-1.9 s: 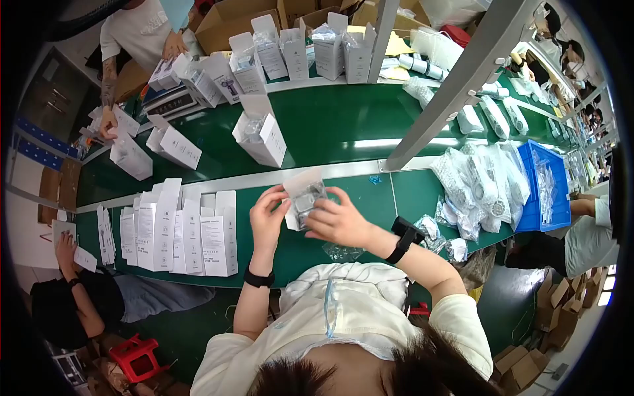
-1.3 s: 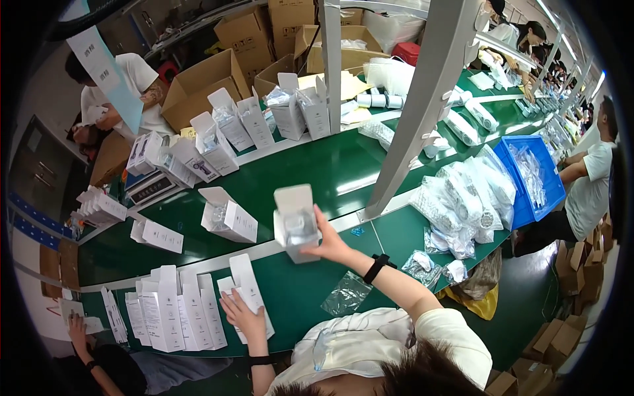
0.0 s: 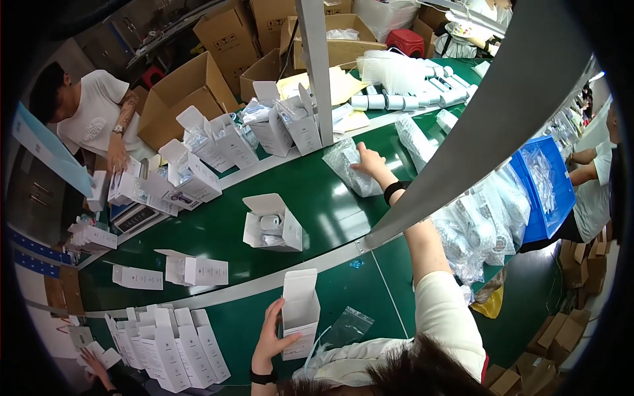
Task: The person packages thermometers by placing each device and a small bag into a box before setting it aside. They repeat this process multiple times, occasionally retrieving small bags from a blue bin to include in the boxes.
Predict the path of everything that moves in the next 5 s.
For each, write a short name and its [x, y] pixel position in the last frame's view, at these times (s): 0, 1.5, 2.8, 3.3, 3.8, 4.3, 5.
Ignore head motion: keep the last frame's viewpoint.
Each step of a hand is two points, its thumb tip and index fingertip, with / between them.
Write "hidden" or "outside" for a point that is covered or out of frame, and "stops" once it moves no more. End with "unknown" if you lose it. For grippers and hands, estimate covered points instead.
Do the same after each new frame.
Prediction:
white carton: [300, 315] [290, 310] [293, 321] [291, 325] [297, 320] [270, 212] [235, 230]
white carton: [166, 351] [166, 351] [166, 351] [166, 351] [165, 353] [287, 322] [287, 324]
bubble-wrapped thermometer: [352, 166] [297, 321] [293, 340] hidden hidden hidden hidden
bubble-wrapped thermometer: hidden hidden [364, 173] [364, 173] [364, 173] [364, 173] [336, 179]
small accessory bag: hidden hidden [410, 242] [292, 330] [301, 324] [268, 214] hidden
left hand: [301, 335]/[280, 301] [306, 328]/[271, 323] [298, 342]/[286, 334] [284, 329]/[277, 327] [180, 355]/[150, 334] [296, 334]/[287, 308] [288, 321]/[272, 297]
right hand: [350, 170]/[358, 147] [401, 289]/[406, 276] [416, 248]/[415, 235] [308, 351]/[299, 346] [317, 334]/[299, 291] [281, 233]/[288, 191] [334, 178]/[342, 150]

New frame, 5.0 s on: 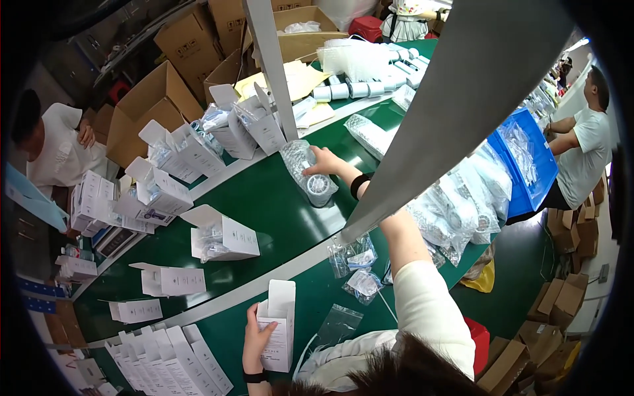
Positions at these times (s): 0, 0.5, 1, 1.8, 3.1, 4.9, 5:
white carton: [276, 327] [268, 313] [292, 328] [270, 334] [244, 251] [173, 278] [173, 278]
white carton: [183, 364] [183, 364] [183, 364] [183, 364] [209, 352] [301, 306] [286, 301]
bubble-wrapped thermometer: [309, 173] [404, 194] [301, 258] [283, 305] hidden hidden hidden
bubble-wrapped thermometer: [369, 136] [369, 136] [369, 136] [369, 136] [369, 136] [295, 272] [286, 284]
small accessory bag: [353, 255] [353, 255] [353, 255] [353, 244] [258, 241] hidden hidden
left hand: [277, 323]/[258, 302] [279, 320]/[246, 289] [308, 308]/[274, 309] [288, 325]/[272, 317] [229, 366]/[186, 349] [308, 308]/[271, 297] [307, 310]/[270, 299]
right hand: [306, 172]/[311, 143] [406, 167]/[402, 158] [293, 283]/[339, 241] [359, 252]/[349, 237] [262, 268]/[256, 218] [312, 302]/[310, 259] [299, 313]/[277, 287]

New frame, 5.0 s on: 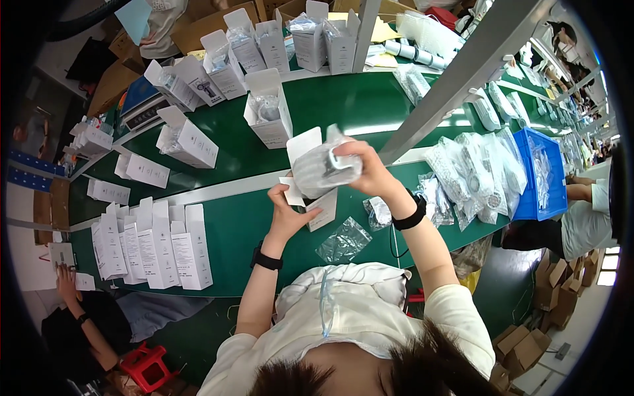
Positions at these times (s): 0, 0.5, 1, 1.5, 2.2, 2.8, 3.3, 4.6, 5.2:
white carton: [312, 193] [305, 204] [301, 203] [300, 198] [308, 109] [230, 122] stops
white carton: [191, 249] [191, 249] [191, 249] [191, 249] [279, 227] [291, 219] [323, 171] [316, 193] [307, 204]
bubble-wrapped thermometer: [327, 165] [308, 215] hidden hidden hidden hidden hidden hidden hidden
bubble-wrapped thermometer: [413, 84] [413, 84] [413, 84] [413, 84] [413, 84] [376, 93] [458, 141] [326, 216] [297, 232]
small accessory bag: [377, 212] [376, 212] [298, 213] [303, 205] [309, 113] [282, 120] [282, 120] hidden hidden
small accessory bag: hidden hidden hidden hidden hidden hidden hidden [417, 198] [365, 188]
left hand: [324, 214]/[295, 189] [310, 223]/[296, 202] [296, 204]/[291, 200] [298, 207]/[292, 198] [283, 242]/[267, 209] [294, 223]/[278, 194] [329, 205]/[309, 175] [326, 219]/[294, 193] [321, 227]/[284, 196]
right hand: [332, 193]/[328, 152] [380, 218]/[376, 202] [314, 234]/[311, 221] [317, 240]/[305, 217] [312, 137]/[331, 96] [382, 95]/[386, 79] [466, 145]/[469, 134] [421, 206]/[424, 189] [353, 207]/[332, 205]

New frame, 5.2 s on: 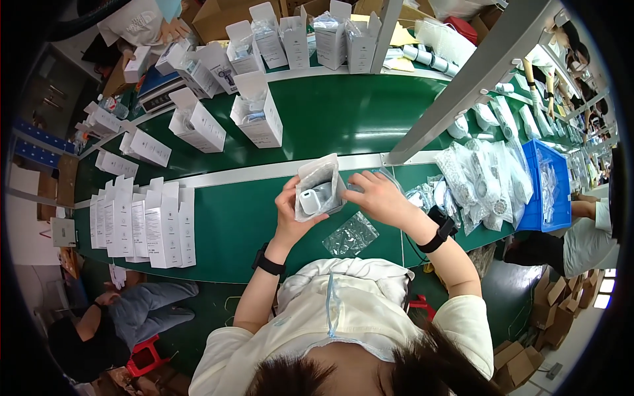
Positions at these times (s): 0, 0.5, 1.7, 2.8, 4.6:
white carton: [320, 190] [325, 187] [324, 161] [213, 115] [213, 115]
white carton: [186, 229] [186, 229] [186, 229] [190, 231] [334, 155]
white carton: hidden hidden hidden [203, 222] [223, 231]
stack of white cartons: [137, 223] [137, 223] [136, 226] [148, 226] [150, 222]
small accessory bag: [376, 181] [365, 193] [327, 166] hidden hidden
left hand: [331, 216]/[297, 181] [324, 213]/[320, 199] [142, 239]/[122, 243] [124, 248]/[130, 242] [355, 188]/[329, 162]
right hand: [364, 200]/[343, 195] [367, 202]/[357, 190] [325, 185]/[340, 136] [194, 209]/[202, 179] [483, 132]/[491, 133]

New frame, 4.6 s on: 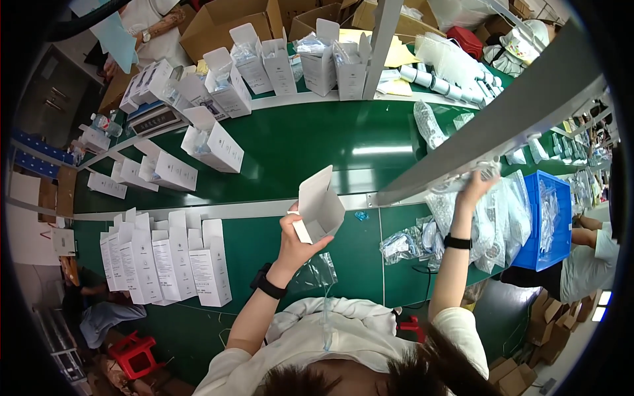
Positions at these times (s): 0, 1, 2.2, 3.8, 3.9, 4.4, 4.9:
white carton: [319, 208] [309, 239] [306, 239] [267, 148] stops
white carton: [210, 265] [210, 265] [212, 258] [290, 215] [321, 206] [321, 233] [313, 239]
bubble-wrapped thermometer: [464, 180] [310, 236] [315, 232] hidden hidden hidden hidden
bubble-wrapped thermometer: [429, 125] [429, 125] [429, 125] [482, 192] [480, 225] [335, 192] [312, 236]
small accessory bag: [400, 247] [398, 250] [314, 242] hidden hidden hidden hidden
left hand: [341, 237]/[314, 213] [316, 250]/[293, 228] [235, 246]/[218, 227] [299, 239]/[270, 202] [326, 239]/[300, 204] [344, 238]/[311, 223] [319, 252]/[292, 231]
right hand: [489, 175]/[498, 174] [399, 249]/[401, 231] [317, 254]/[328, 206] [498, 181]/[503, 169] [505, 216]/[497, 194] [333, 210]/[364, 189] [421, 235]/[433, 221]

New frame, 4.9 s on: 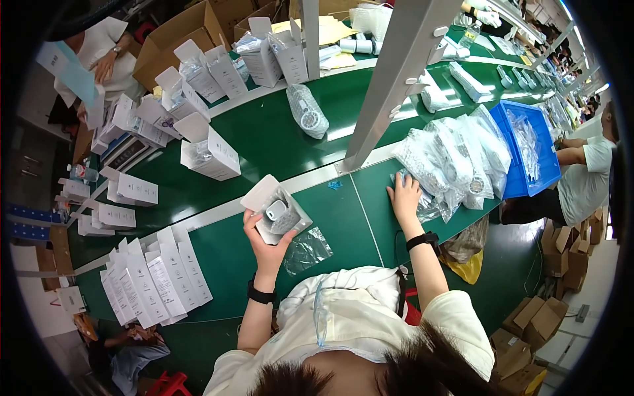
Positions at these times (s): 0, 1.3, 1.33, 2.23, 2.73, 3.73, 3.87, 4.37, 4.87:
white carton: [275, 211] [218, 138] [219, 135] [202, 160] stops
white carton: [170, 275] [171, 275] [174, 272] [276, 250] [295, 236] [258, 213] [258, 213] [255, 210] [250, 200]
bubble-wrapped thermometer: [307, 111] [307, 111] [307, 111] [307, 164] [329, 187] [260, 225] [258, 221] hidden hidden
small accessory bag: [401, 184] [241, 142] [243, 141] [226, 158] hidden hidden hidden hidden hidden
small accessory bag: hidden [422, 203] [422, 203] [422, 203] [422, 203] [388, 187] [334, 190] [257, 217] [258, 210]
left hand: [294, 230]/[262, 215] [191, 283]/[164, 260] [195, 283]/[166, 259] [267, 238]/[251, 220] [303, 242]/[276, 210] [261, 229]/[246, 219] [256, 224]/[247, 222] [246, 218]/[242, 216] [209, 279]/[181, 256]
right hand: [396, 191]/[403, 175] [249, 162]/[260, 115] [249, 159]/[258, 115] [322, 145]/[306, 142] [349, 160]/[349, 147] [391, 193]/[397, 168] [343, 197]/[348, 172] [275, 239]/[263, 226] [272, 222]/[260, 169]

